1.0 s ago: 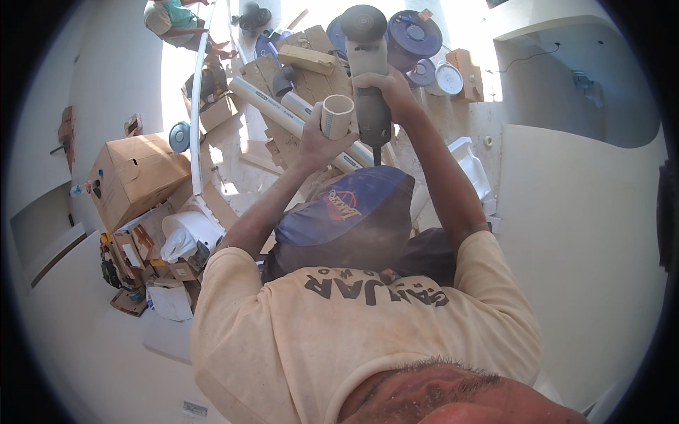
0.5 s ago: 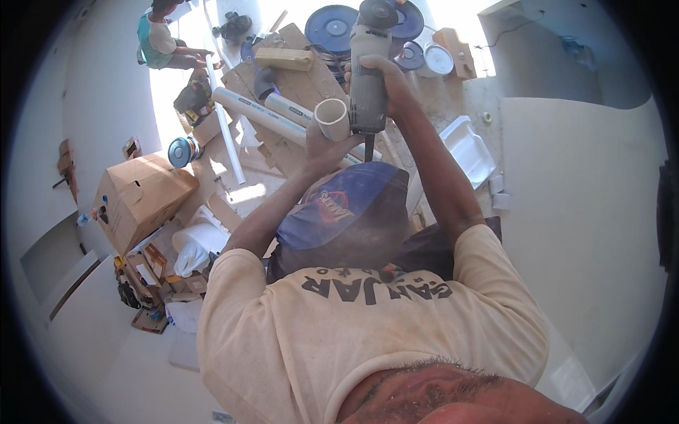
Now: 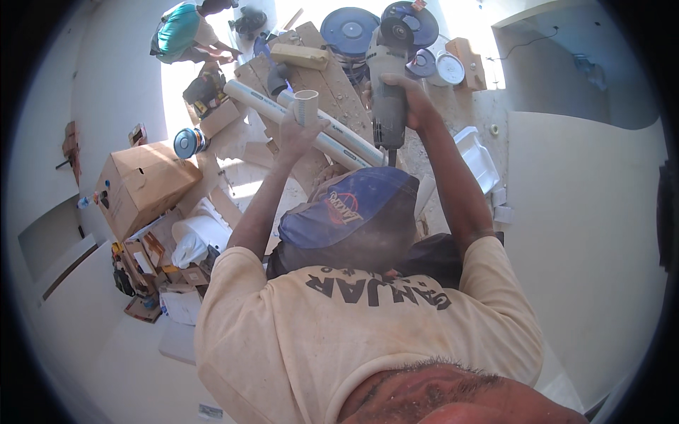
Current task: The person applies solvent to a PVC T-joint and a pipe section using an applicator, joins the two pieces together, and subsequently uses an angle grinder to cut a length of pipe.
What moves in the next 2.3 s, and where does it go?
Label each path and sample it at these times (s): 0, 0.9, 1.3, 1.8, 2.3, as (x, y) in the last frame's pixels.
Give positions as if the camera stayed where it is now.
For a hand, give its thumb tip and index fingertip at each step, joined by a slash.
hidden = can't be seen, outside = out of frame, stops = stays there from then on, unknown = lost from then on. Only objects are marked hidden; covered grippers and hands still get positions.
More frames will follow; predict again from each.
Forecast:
grey angle grinder: (388, 83) (353, 100) (343, 102) (333, 100) (331, 98)
short white PVC pipe piece: (306, 107) (292, 109) (274, 110) (249, 91) (249, 94)
left hand: (328, 123)/(316, 109) (304, 122)/(289, 113) (293, 116)/(277, 107) (270, 94)/(256, 92) (269, 97)/(259, 96)
right hand: (384, 78)/(371, 82) (349, 112)/(357, 95) (340, 116)/(350, 96) (329, 113)/(338, 97) (331, 112)/(340, 88)

